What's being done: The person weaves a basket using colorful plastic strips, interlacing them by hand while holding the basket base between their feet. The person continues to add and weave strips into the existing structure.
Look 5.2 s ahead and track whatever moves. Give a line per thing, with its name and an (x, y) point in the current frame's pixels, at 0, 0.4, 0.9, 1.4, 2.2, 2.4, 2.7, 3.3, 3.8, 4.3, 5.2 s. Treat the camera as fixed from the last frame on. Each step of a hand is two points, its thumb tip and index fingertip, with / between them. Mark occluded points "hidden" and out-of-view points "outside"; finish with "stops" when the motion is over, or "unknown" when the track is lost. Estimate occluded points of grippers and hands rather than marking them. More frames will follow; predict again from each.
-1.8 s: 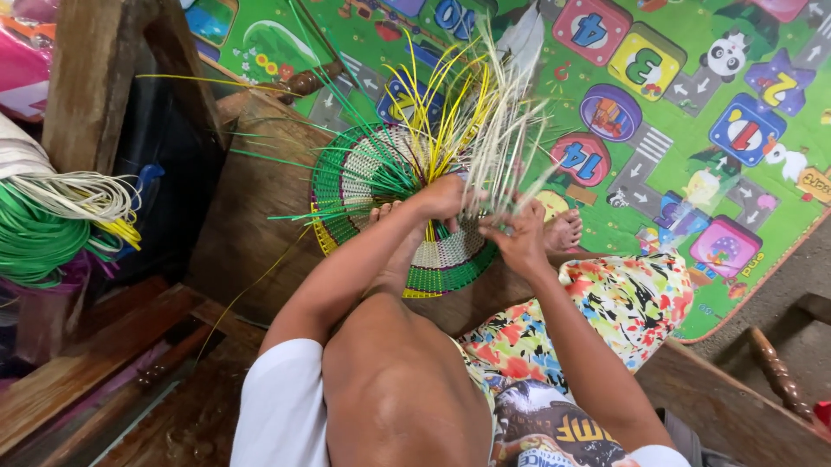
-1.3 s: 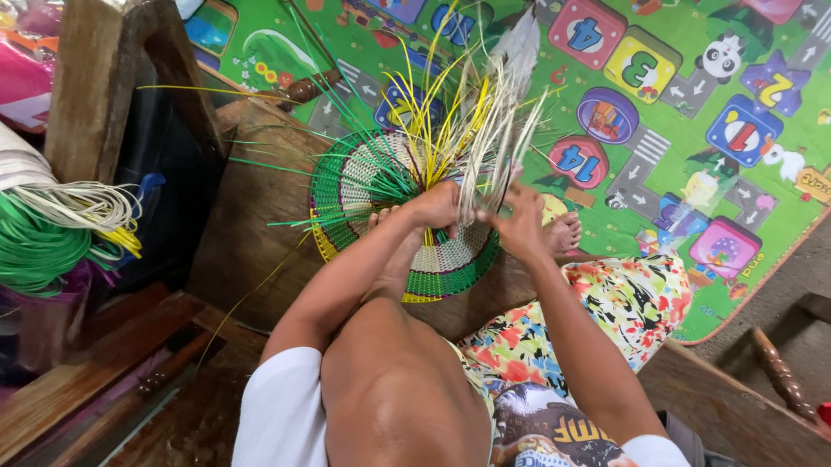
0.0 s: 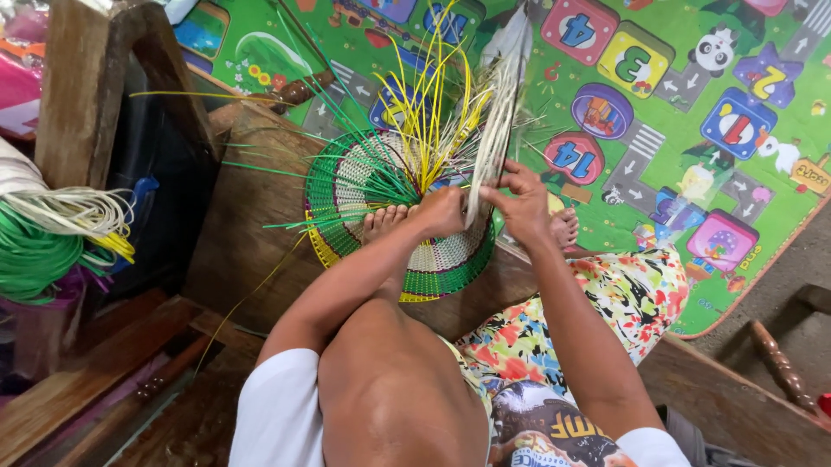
bunch of cream plastic strips: (493, 136) (492, 145) (499, 141) (499, 144) (495, 144) (508, 145) (490, 199) (484, 228) (481, 237) (476, 238) (470, 238)
dark purple plastic strip: hidden (521, 145) (533, 172) (544, 198) hidden hidden hidden hidden (503, 166) (495, 171) (545, 154)
left hand: (469, 219)/(460, 219) (481, 210)/(457, 227) (470, 214)/(455, 219) (479, 222)/(459, 225) (473, 223)/(461, 224) (482, 181)/(478, 187) (475, 127)/(476, 134) (488, 73)/(459, 36) (478, 228)/(474, 204) (490, 232)/(471, 231) (486, 230)/(494, 228)
right hand: (480, 193)/(488, 189) (478, 222)/(486, 210) (488, 190)/(490, 193) (498, 210)/(497, 211) (489, 201)/(488, 193) (496, 216)/(494, 204) (456, 284)/(462, 278) outside (669, 283)/(677, 276) (483, 278)/(484, 278) (603, 80)/(602, 80)

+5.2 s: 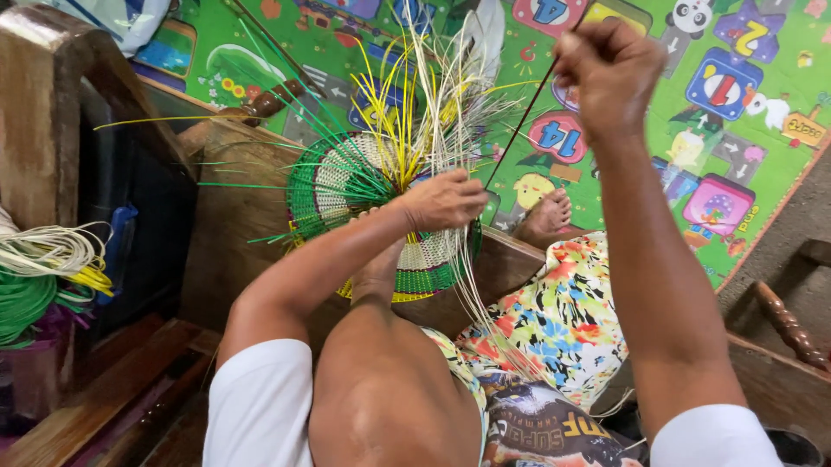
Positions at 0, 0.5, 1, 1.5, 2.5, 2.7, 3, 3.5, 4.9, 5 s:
dark purple plastic strip: (519, 127) (472, 206) (473, 214) (515, 193) (477, 218) (479, 197) (481, 195) (478, 206) (450, 206) (452, 209)
left hand: (472, 211)/(480, 208) (462, 181)/(462, 185) (472, 192)/(468, 194) (465, 203)/(473, 196) (478, 199)/(470, 198) (471, 195)/(463, 192) (479, 205)/(464, 198) (469, 201)/(463, 191) (431, 219)/(427, 218) (428, 223)/(425, 225)
right hand: (565, 44)/(564, 44) (465, 218)/(473, 207) (469, 217)/(473, 211) (586, 168)/(564, 177) (484, 210)/(481, 209) (482, 188)/(482, 198) (507, 188)/(509, 199) (492, 178)/(482, 187) (464, 206)/(469, 207) (468, 216)/(471, 215)

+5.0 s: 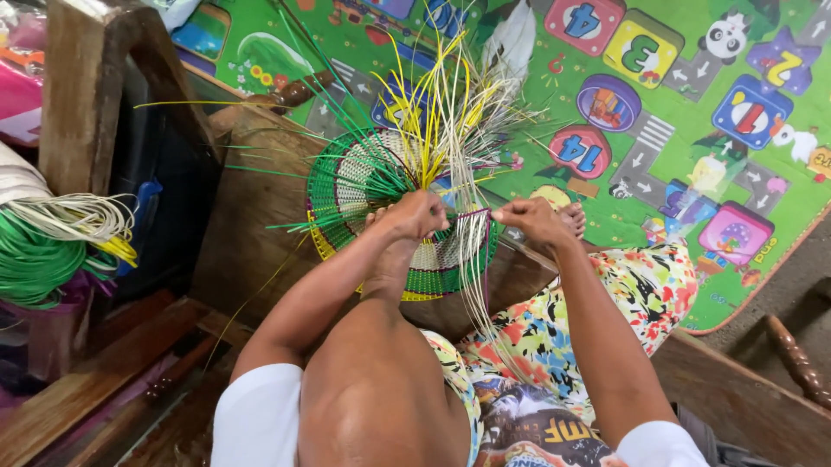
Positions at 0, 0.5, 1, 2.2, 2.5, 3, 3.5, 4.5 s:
round woven plastic basket: (403, 213) (403, 209) (399, 205) (397, 191) (396, 190) (401, 200) stops
dark purple plastic strip: (474, 211) (478, 205) (477, 203) (455, 198) (457, 199) (473, 210) stops
left hand: (448, 224)/(444, 225) (451, 200)/(449, 208) (451, 190)/(444, 197) (351, 194)/(343, 190) (353, 193)/(343, 191) (466, 206)/(467, 187) (447, 9)/(443, 24) (457, 199)/(447, 194)
right hand: (490, 220)/(493, 219) (487, 207)/(493, 204) (482, 199)/(486, 199) (482, 195)/(485, 198) (483, 203)/(485, 203) (481, 221)/(484, 219) (475, 241)/(500, 207) (467, 234)/(487, 206)

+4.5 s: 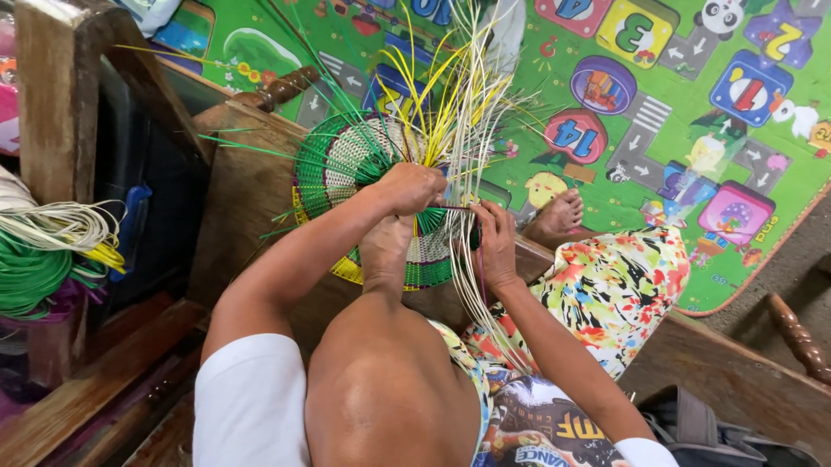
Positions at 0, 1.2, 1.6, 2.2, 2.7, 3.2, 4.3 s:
bunch of cream plastic strips: (460, 205) (492, 141) (500, 135) (488, 138) (490, 139) (493, 142) (485, 124)
left hand: (443, 200)/(433, 196) (451, 206)/(454, 202) (460, 205)/(455, 201) (459, 197)/(452, 199) (461, 190)/(445, 206) stops
right hand: (454, 236)/(474, 207) (458, 214)/(476, 190) (475, 180)/(510, 140) (474, 200)/(493, 188) (461, 221)/(476, 209) (475, 224)/(485, 217) (468, 161)/(482, 171)

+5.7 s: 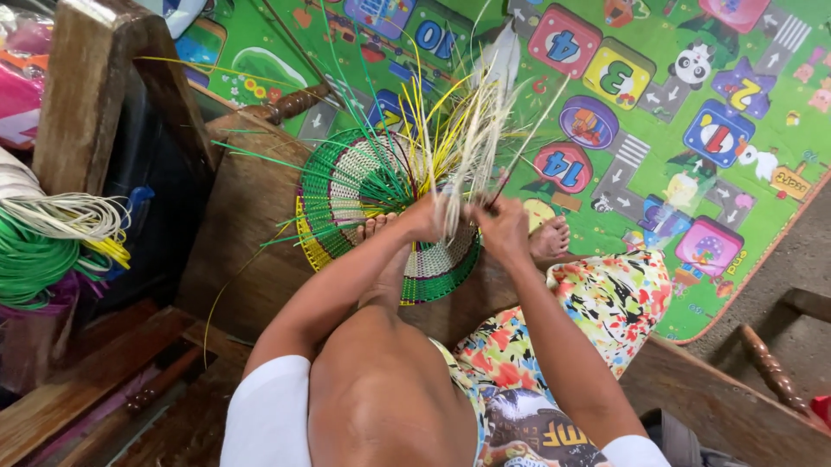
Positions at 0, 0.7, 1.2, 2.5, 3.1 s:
dark purple plastic strip: (496, 192) (491, 202) (480, 221) (500, 167) (535, 116)
right hand: (461, 212)/(471, 212) (463, 224)/(474, 220) (467, 230)/(477, 228) (469, 220)/(481, 214) (467, 191)/(478, 187)

